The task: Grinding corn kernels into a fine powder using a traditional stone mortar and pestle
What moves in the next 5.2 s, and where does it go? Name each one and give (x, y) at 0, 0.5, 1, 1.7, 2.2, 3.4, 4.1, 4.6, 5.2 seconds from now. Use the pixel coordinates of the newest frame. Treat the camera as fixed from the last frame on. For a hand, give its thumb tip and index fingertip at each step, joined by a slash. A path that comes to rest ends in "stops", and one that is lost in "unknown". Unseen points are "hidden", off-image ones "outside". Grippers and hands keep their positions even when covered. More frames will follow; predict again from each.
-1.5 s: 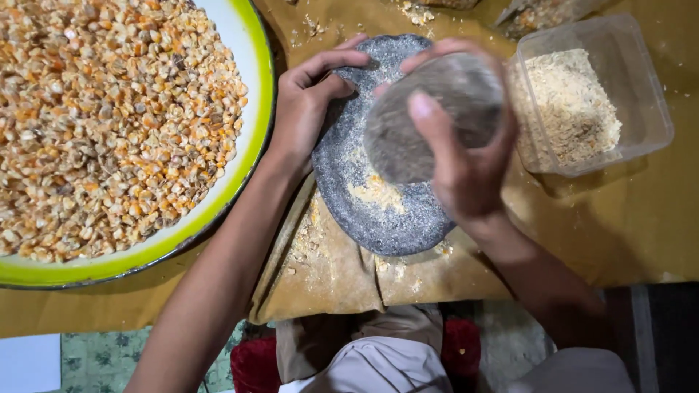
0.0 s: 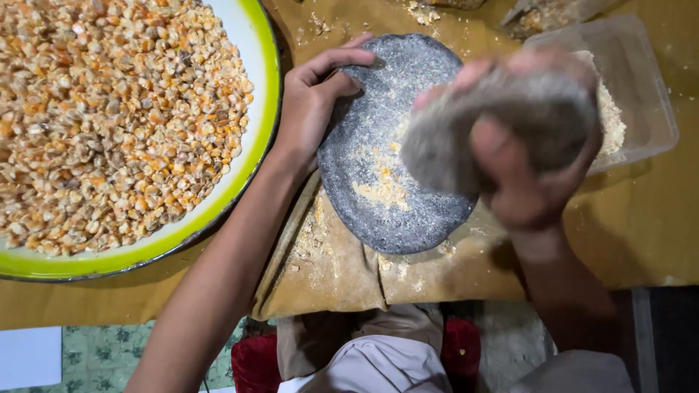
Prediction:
grey-brown oval stone pestle: (494, 129) (456, 127) (421, 152) (431, 140) (426, 147) (408, 141) (419, 114) (428, 112) (449, 103)
right hand: (483, 125)/(517, 71) (449, 108)/(457, 69) (403, 149)/(409, 113) (415, 139)/(425, 98) (413, 145)/(416, 107) (375, 148)/(390, 96) (385, 124)/(400, 59) (394, 117)/(412, 59) (423, 104)/(442, 45)

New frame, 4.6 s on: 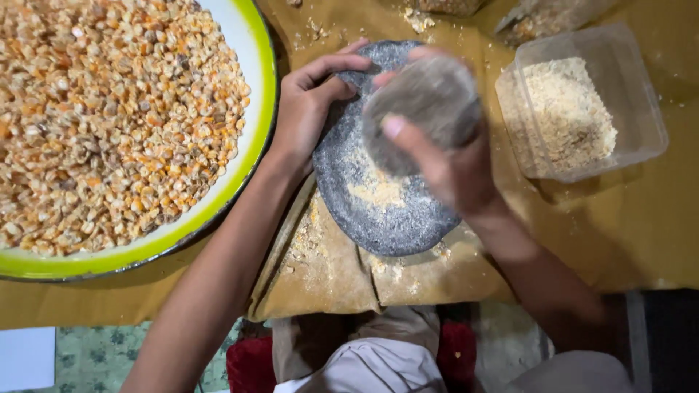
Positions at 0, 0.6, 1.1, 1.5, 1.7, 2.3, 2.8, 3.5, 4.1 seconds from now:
grey-brown oval stone pestle: (422, 114) (443, 105) (434, 122) (417, 130) (453, 104) (408, 160) (438, 123) (468, 104) (466, 95)
right hand: (389, 119)/(407, 62) (417, 106)/(436, 48) (406, 132)/(426, 69) (385, 140)/(406, 77) (419, 111)/(453, 42) (371, 177)/(387, 119) (403, 142)/(421, 79) (438, 117)/(464, 58) (427, 104)/(469, 33)

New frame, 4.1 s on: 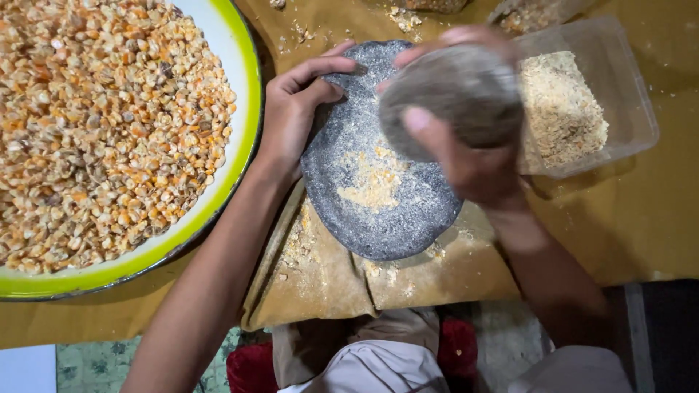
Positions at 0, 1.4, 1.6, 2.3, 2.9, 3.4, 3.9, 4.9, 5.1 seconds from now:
grey-brown oval stone pestle: (450, 102) (427, 113) (460, 104) (410, 106) (425, 96) (424, 101) (428, 104) (435, 94) (467, 90)
right hand: (412, 110)/(449, 40) (393, 122)/(417, 62) (424, 107)/(463, 42) (384, 115)/(409, 47) (393, 102)/(418, 41) (391, 108)/(416, 43) (393, 115)/(421, 47) (405, 103)/(438, 35) (434, 97)/(481, 29)

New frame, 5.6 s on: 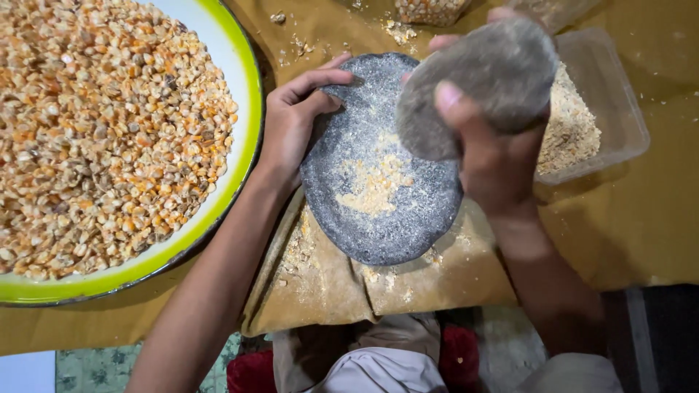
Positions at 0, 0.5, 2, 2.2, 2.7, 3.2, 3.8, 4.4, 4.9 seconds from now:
grey-brown oval stone pestle: (476, 87) (452, 109) (405, 148) (399, 165) (441, 130) (409, 137) (397, 133) (422, 118) (426, 110)
right hand: (442, 92)/(486, 20) (418, 112)/(452, 47) (375, 159)/(395, 108) (371, 181)/(374, 146) (404, 138)/(440, 77) (373, 148)/(396, 94) (368, 150)/(387, 89) (396, 118)/(419, 63) (407, 105)/(427, 55)

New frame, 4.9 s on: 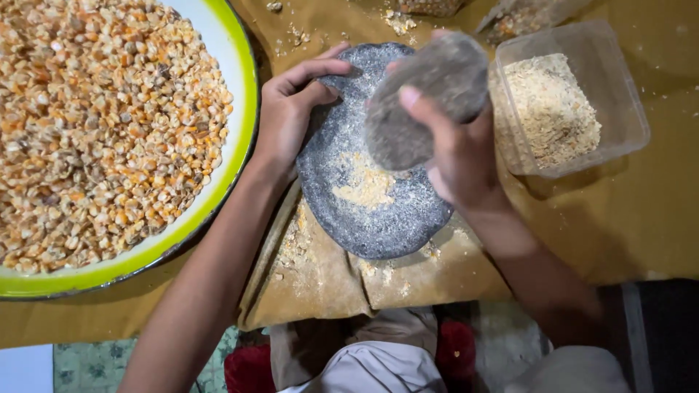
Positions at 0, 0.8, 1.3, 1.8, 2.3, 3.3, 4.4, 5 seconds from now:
grey-brown oval stone pestle: (426, 100) (404, 132) (413, 134) (432, 144) (446, 155) (402, 42) (411, 53) (411, 53)
left hand: (334, 97)/(350, 68) (336, 97)/(350, 68) (335, 97)/(351, 68) (334, 96)/(348, 69) (335, 96)/(350, 69) (332, 97)/(351, 55) (381, 195)/(384, 140) (393, 250)/(381, 184)
right hand: (407, 95)/(428, 44) (377, 147)/(396, 87) (385, 147)/(399, 85) (404, 166)/(418, 106) (420, 186)/(447, 118) (391, 3)/outside (401, 210)/(386, 149) (388, 242)/(388, 176)

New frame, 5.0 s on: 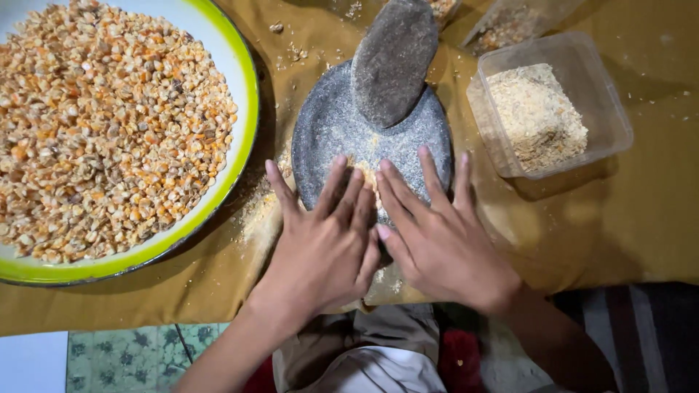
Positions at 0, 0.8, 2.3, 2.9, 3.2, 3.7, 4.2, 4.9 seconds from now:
left hand: (381, 241)/(370, 181) (355, 229)/(349, 169) (332, 183)/(347, 132) (339, 165)/(357, 145) (335, 164)/(354, 148) (333, 167)/(352, 157) (331, 166)/(351, 157) (408, 275)/(369, 171)
right hand: (378, 236)/(378, 174) (405, 215)/(398, 155) (369, 231)/(372, 159) (368, 200)/(363, 187) (369, 196)/(363, 185) (564, 115)/(570, 111) (579, 100)/(568, 102) (391, 235)/(395, 165)

